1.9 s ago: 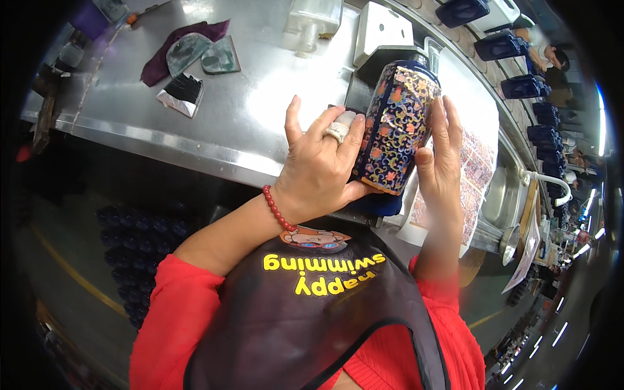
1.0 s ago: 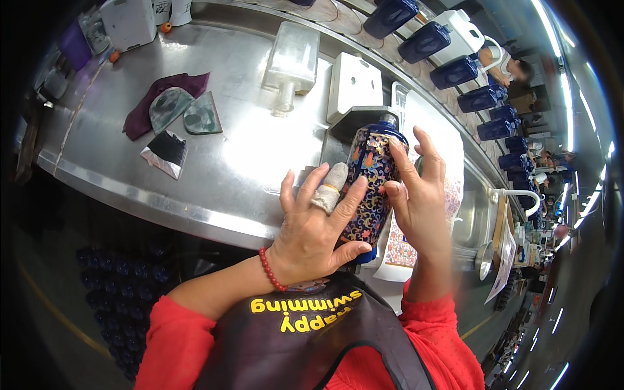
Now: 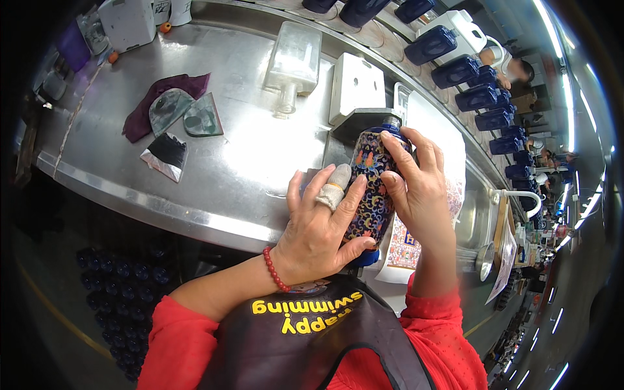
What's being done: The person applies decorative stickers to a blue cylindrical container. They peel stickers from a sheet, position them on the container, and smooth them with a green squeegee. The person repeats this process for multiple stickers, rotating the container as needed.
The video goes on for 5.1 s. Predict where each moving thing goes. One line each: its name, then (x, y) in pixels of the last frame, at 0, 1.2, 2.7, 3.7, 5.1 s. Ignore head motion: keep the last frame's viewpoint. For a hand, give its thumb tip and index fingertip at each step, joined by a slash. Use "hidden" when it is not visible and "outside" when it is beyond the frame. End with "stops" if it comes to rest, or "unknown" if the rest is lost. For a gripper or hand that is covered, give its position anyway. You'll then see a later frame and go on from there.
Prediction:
blue bottle with floral decal: (374, 185) (374, 207) (377, 218) (372, 213) (368, 204)
left hand: (371, 243)/(361, 178) (350, 279)/(353, 245) (352, 279)/(368, 210) (355, 251)/(352, 187) (347, 254)/(352, 176)
right hand: (380, 173)/(387, 137) (366, 259)/(390, 234) (381, 263)/(395, 237) (391, 242)/(405, 213) (350, 285)/(365, 262)

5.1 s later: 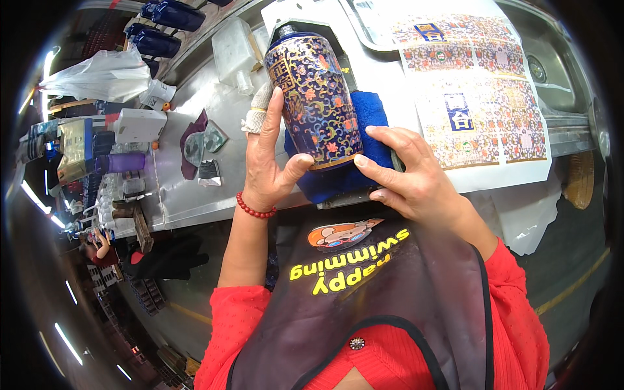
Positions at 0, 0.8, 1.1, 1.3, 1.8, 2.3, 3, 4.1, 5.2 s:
left hand: (318, 161)/(278, 90) (319, 161)/(279, 90) (339, 168)/(282, 103) (339, 167)/(290, 103) (316, 124)/(279, 63) (322, 140)/(280, 63) (323, 149)/(275, 58) (324, 152)/(279, 62) (353, 162)/(286, 107)
right hand: (376, 193)/(357, 160) (362, 161)/(341, 125) (357, 125)/(345, 75) (344, 100)/(337, 52) (330, 106)/(324, 43) (341, 125)/(324, 49) (358, 149)/(315, 45) (364, 150)/(324, 42) (284, 62)/(262, 54)

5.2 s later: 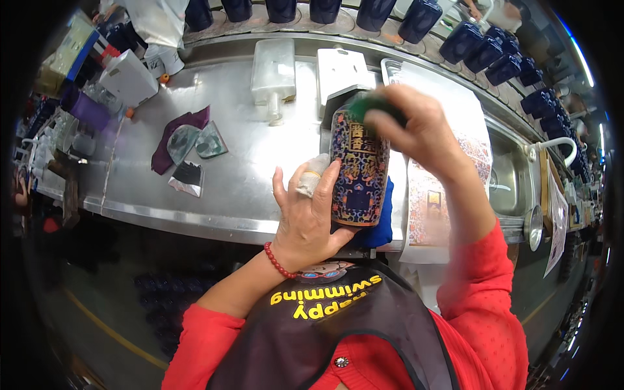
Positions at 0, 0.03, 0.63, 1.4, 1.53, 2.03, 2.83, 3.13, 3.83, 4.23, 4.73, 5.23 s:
green squeegee: (374, 106) (381, 98) (406, 178) (395, 183) (395, 185) (399, 183) (375, 164) (400, 169) (388, 160) (400, 132) (393, 186) (392, 181)
left hand: (359, 228)/(335, 163) (360, 225)/(338, 163) (348, 222)/(343, 169) (357, 241)/(367, 204) (368, 240)/(351, 162) (383, 201)/(363, 117) (364, 231)/(338, 157) (370, 233)/(345, 156) (372, 237)/(365, 164) (346, 222)/(320, 160) (342, 220)/(348, 175) (356, 230)/(369, 192)
right hand: (374, 133)/(366, 116) (380, 106)/(377, 88) (409, 172)/(406, 164) (398, 174)/(395, 168) (399, 175)/(394, 169) (404, 174)/(400, 168) (377, 156)/(383, 143) (407, 158)/(400, 148) (385, 174)/(392, 156) (387, 135)/(390, 113) (387, 199)/(390, 185) (392, 182)/(395, 178)

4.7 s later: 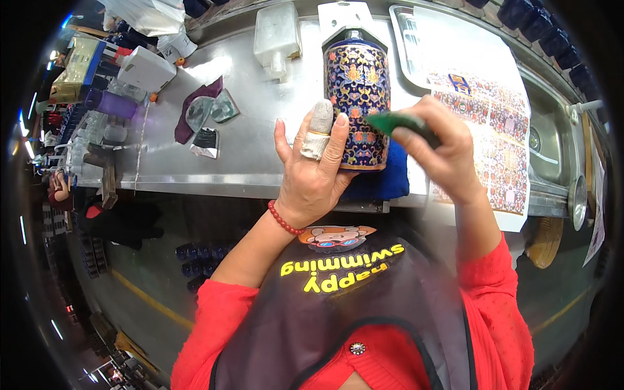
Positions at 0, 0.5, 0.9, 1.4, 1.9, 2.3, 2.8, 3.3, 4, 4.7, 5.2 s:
green squeegee: (400, 126) (401, 123) (402, 117) (369, 56) (353, 161) (361, 225) (385, 146) (402, 150) (417, 159) (406, 149) (379, 123)
left hand: (353, 170)/(347, 117) (369, 181)/(372, 134) (358, 186)/(360, 151) (358, 173)/(320, 115) (360, 175)/(319, 113) (359, 174)/(316, 111) (355, 168)/(335, 118) (352, 178)/(362, 158) (347, 174)/(359, 170) (346, 180)/(365, 173) (354, 201)/(340, 151)
right hand: (395, 141)/(396, 125) (401, 123)/(406, 120) (399, 119)/(402, 104) (362, 74)/(361, 55) (373, 168)/(359, 161) (377, 222)/(363, 215) (387, 158)/(385, 133) (401, 146)/(402, 141) (414, 162)/(420, 146) (402, 151)/(405, 134) (379, 123)/(374, 101)

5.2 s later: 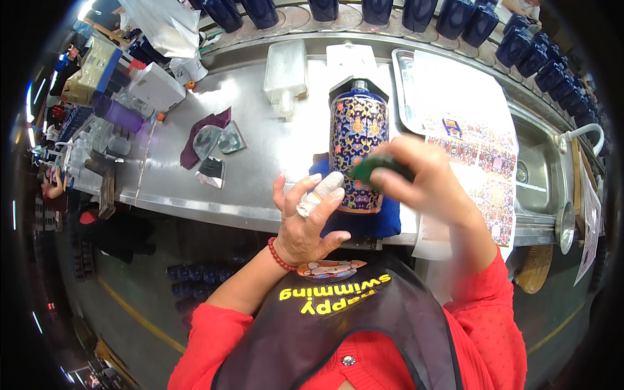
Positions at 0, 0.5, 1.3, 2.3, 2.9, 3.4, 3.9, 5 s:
green squeegee: (378, 170) (412, 140) (418, 135) hidden (417, 131) hidden hidden (383, 141)
left hand: (352, 238)/(341, 193) (360, 142)/(360, 102) (365, 136)/(364, 108) (360, 134)/(359, 104) (366, 140)/(359, 103) (368, 145)/(360, 102) (371, 170)/(355, 94) (348, 195)/(322, 130)
right hand: (378, 170)/(375, 150) (412, 139)/(411, 129) (415, 139)/(416, 125) unknown

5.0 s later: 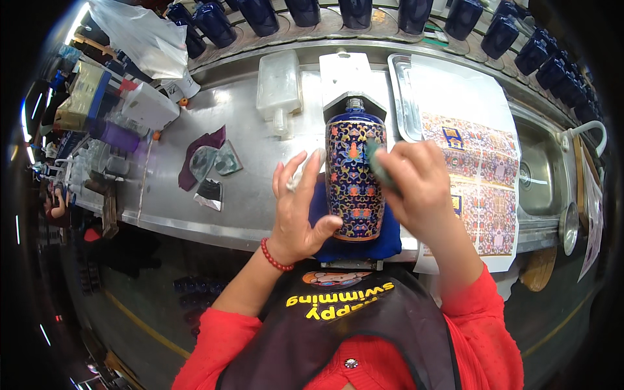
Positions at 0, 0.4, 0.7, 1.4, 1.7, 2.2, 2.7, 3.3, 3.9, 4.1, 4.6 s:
green squeegee: (380, 166) hidden hidden hidden hidden (405, 166) (395, 161) (412, 158) stops
left hand: (346, 223)/(318, 154) (363, 221)/(343, 150) (369, 217)/(352, 151) (363, 209)/(351, 147) (363, 209)/(352, 149) (374, 201)/(364, 151) (367, 193)/(350, 140) (356, 198)/(347, 150) (349, 148)/(342, 115) (350, 148)/(346, 115) (348, 147)/(348, 113)
right hand: (387, 175)/(382, 150) (404, 167)/(392, 131) (395, 183)/(374, 146) (388, 185)/(369, 148) (391, 184)/(371, 148) (406, 179)/(406, 153) (397, 179)/(395, 156) (407, 161)/(407, 142) stops

